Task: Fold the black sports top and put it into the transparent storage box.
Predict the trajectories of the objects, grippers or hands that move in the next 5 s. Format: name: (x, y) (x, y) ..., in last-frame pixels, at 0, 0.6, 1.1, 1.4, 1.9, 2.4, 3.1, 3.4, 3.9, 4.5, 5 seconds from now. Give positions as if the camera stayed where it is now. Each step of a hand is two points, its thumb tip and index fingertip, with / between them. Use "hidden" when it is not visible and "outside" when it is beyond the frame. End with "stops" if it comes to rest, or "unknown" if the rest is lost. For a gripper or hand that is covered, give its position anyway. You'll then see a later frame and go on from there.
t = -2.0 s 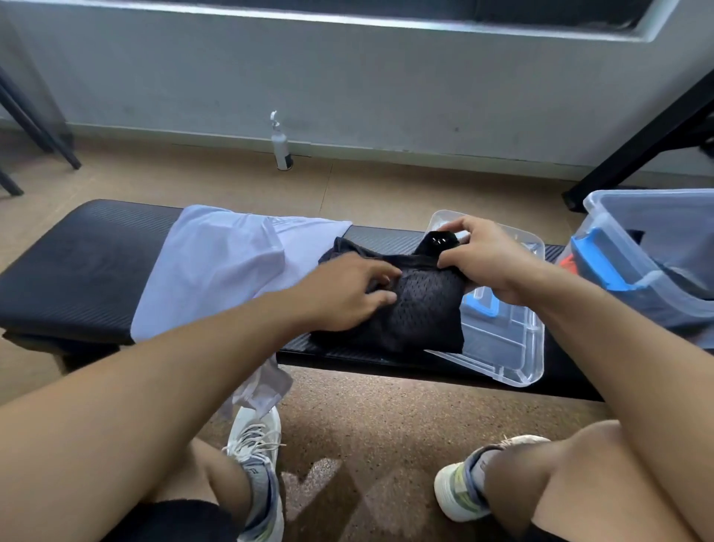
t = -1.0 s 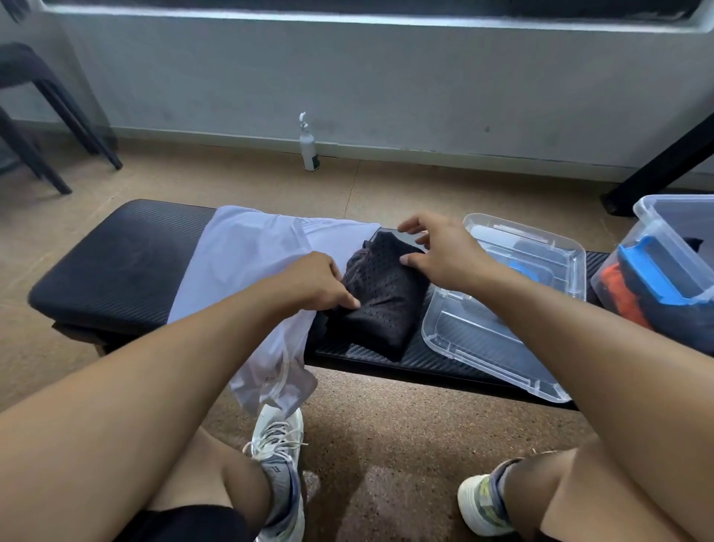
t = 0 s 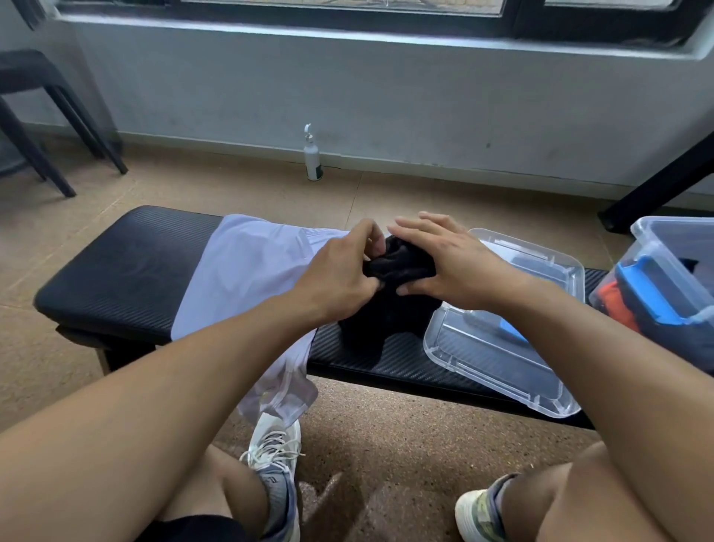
black sports top: (388, 293) (379, 309) (369, 297) (370, 304) (370, 307) (450, 267) outside outside outside outside outside
left hand: (379, 280)/(378, 253) (368, 303)/(364, 234) (338, 287)/(334, 240) (339, 284)/(353, 244) (342, 279)/(360, 229) (418, 231)/(415, 195) outside/(692, 214) outside outside outside outside/(703, 208)
right hand: (396, 291)/(390, 224) (388, 320)/(410, 298) (377, 285)/(367, 235) (369, 277)/(374, 283) (379, 291)/(372, 267) (460, 251)/(455, 213) outside outside outside outside outside

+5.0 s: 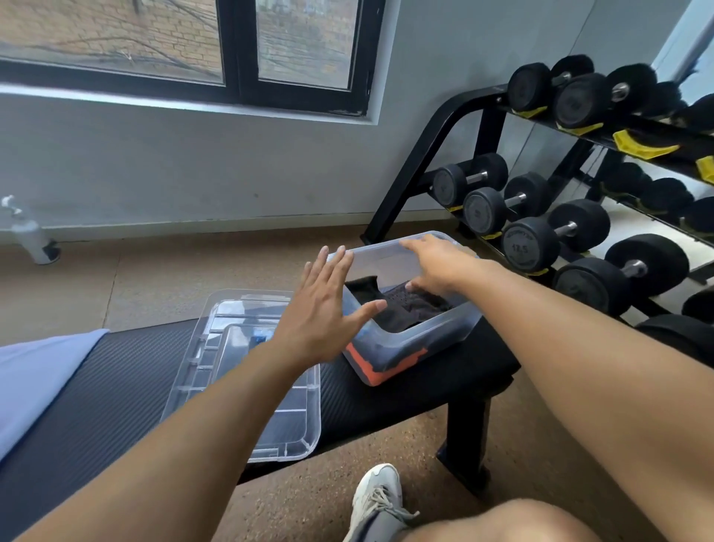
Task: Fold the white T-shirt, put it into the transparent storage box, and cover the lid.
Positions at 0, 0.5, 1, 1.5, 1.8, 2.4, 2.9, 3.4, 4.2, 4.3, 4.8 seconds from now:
white T-shirt: (31, 378) (31, 378) outside outside outside outside outside outside outside outside outside
left hand: (380, 299)/(349, 245) (136, 360)/(83, 308) outside (85, 393)/(74, 403) outside outside outside (43, 382)/(30, 398) outside outside outside
right hand: (408, 287)/(404, 235) (159, 328)/(149, 261) (25, 411)/(10, 349) (115, 403)/(95, 390) (155, 356)/(139, 346) (214, 295)/(209, 303) (117, 345)/(112, 356) (51, 377)/(106, 381) (74, 324)/(56, 331) (130, 318)/(127, 320) (143, 392)/(178, 385)

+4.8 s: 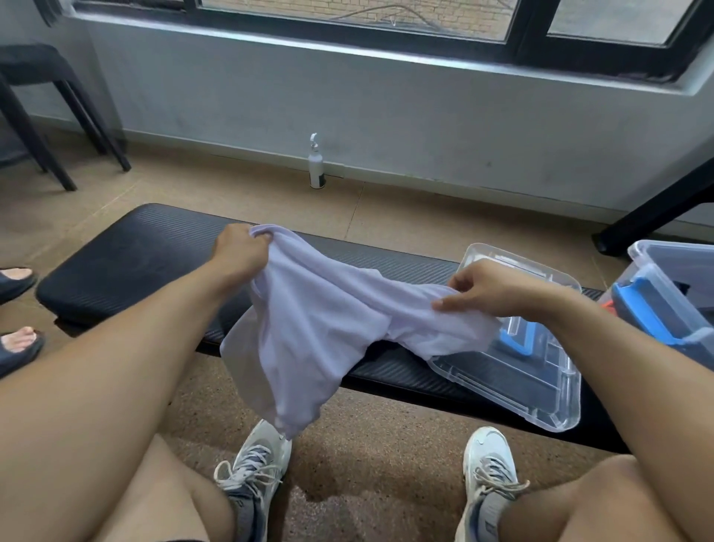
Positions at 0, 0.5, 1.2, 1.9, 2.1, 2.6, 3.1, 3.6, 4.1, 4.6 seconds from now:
white T-shirt: (329, 318) (327, 334) (355, 341) (375, 314) (369, 331) (367, 321) (362, 339) (359, 297) (381, 312) (379, 327)
left hand: (267, 232)/(266, 246) (316, 332)/(297, 299) (349, 311)/(341, 308) (311, 234)/(292, 217) (404, 294)/(404, 217) (355, 234)/(347, 244) (378, 282)/(365, 285) (255, 174)/(256, 185) (356, 234)/(341, 240) (379, 244)/(361, 240)
right hand: (431, 303)/(455, 310) (395, 347)/(394, 296) (450, 322)/(440, 315) (471, 236)/(472, 229) (414, 268)/(415, 243) (407, 275)/(422, 276) (385, 296)/(394, 273) (438, 274)/(433, 263) (414, 231)/(430, 226) (385, 276)/(387, 219)

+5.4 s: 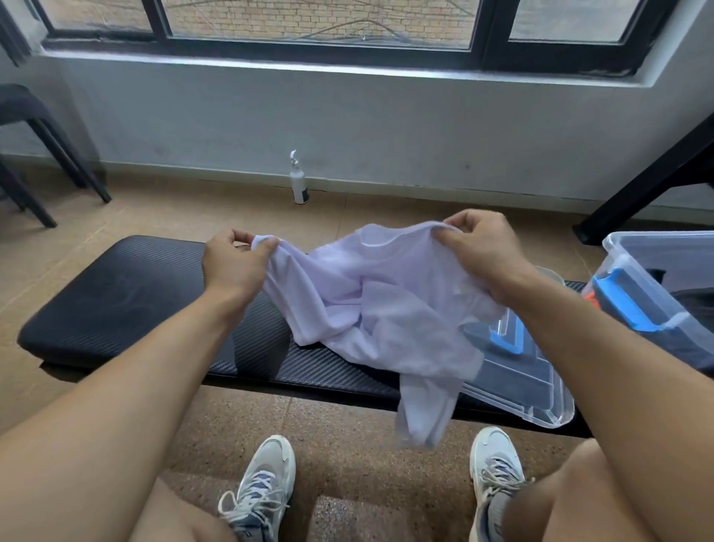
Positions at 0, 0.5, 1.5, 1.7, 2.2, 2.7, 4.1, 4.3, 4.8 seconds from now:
white T-shirt: (385, 307) (385, 319) (358, 325) (367, 327) (376, 337) (380, 339) (344, 341) (327, 340) (314, 336)
left hand: (273, 234)/(260, 238) (307, 273)/(299, 256) (289, 292)/(274, 292) (316, 276)/(299, 272) (355, 280)/(347, 274) (356, 283)/(351, 279) (278, 258)/(280, 245) (259, 261)/(264, 253) (240, 243)/(246, 239)
right hand: (433, 225)/(438, 235) (409, 278)/(410, 278) (400, 311)/(366, 302) (387, 297)/(370, 298) (379, 287)/(369, 267) (397, 291)/(360, 281) (350, 349)/(388, 323) (342, 352)/(366, 326) (353, 336)/(358, 323)

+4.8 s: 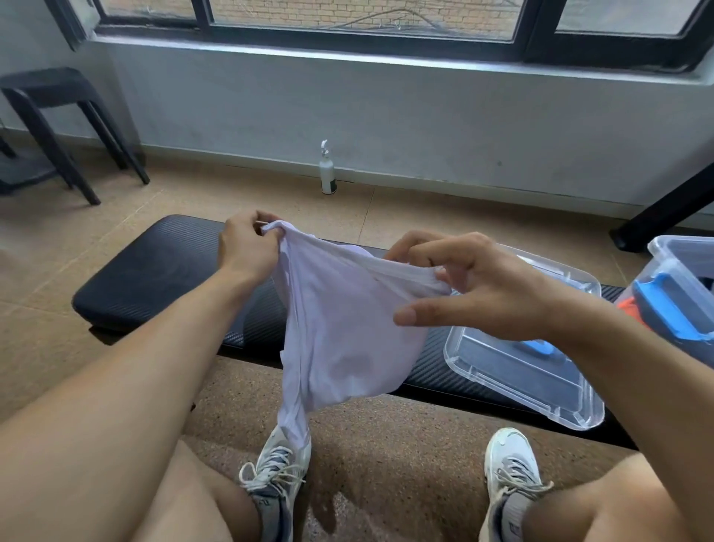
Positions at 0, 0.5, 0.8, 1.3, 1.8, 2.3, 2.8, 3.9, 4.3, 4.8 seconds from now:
white T-shirt: (346, 318) (350, 318) (355, 287) (387, 221) (421, 301) (416, 302) (405, 270) (398, 320) (403, 322) (406, 322)
left hand: (276, 226)/(282, 222) (294, 210)/(299, 202) (278, 203)/(290, 194) (258, 53)/(265, 26) (300, 116)/(313, 92) (317, 184)/(323, 188) (324, 180)/(327, 180) (309, 349)/(306, 338) (385, 335)/(384, 297) (403, 382)/(396, 300)
right hand: (391, 317)/(397, 304) (441, 329)/(445, 310) (449, 211)/(454, 209) (514, 92)/(542, 80) (609, 160)/(600, 146) (494, 196)/(512, 189) (479, 171)/(492, 169) (461, 364)/(493, 378) (479, 287)/(512, 309) (487, 276)/(495, 278)

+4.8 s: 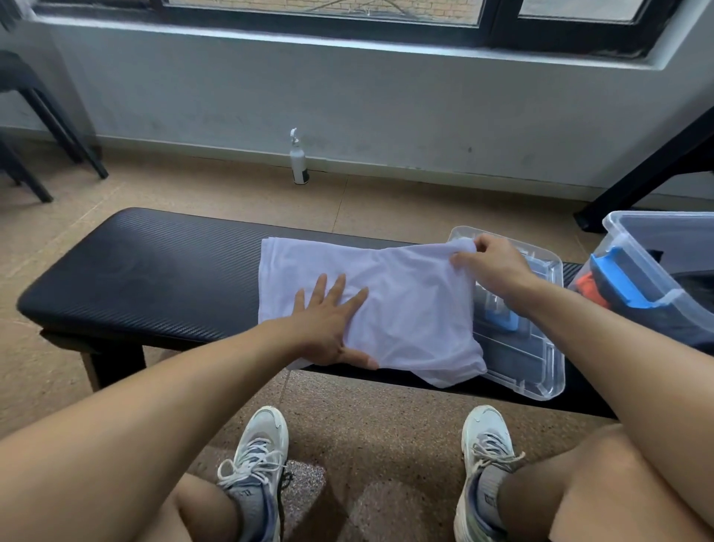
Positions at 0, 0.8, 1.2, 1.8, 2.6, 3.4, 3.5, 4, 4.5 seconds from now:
white T-shirt: (377, 307) (348, 320) (332, 311) (299, 291) (301, 293) (332, 300) (343, 296) (348, 280) (348, 282)
left hand: (375, 366)/(367, 285) (347, 234)/(359, 252) (312, 236)/(316, 248) (260, 215)/(260, 221) (277, 225)/(273, 221) (306, 268)/(304, 259) (305, 254)/(296, 238) (286, 269)/(307, 252) (288, 253)/(300, 250)
right hand: (454, 257)/(461, 259) (346, 292)/(345, 226) (327, 349)/(361, 308) (274, 296)/(296, 295) (334, 292)/(355, 264) (368, 271)/(367, 257) (380, 265)/(378, 251) (386, 265)/(395, 260) (408, 244)/(402, 246)

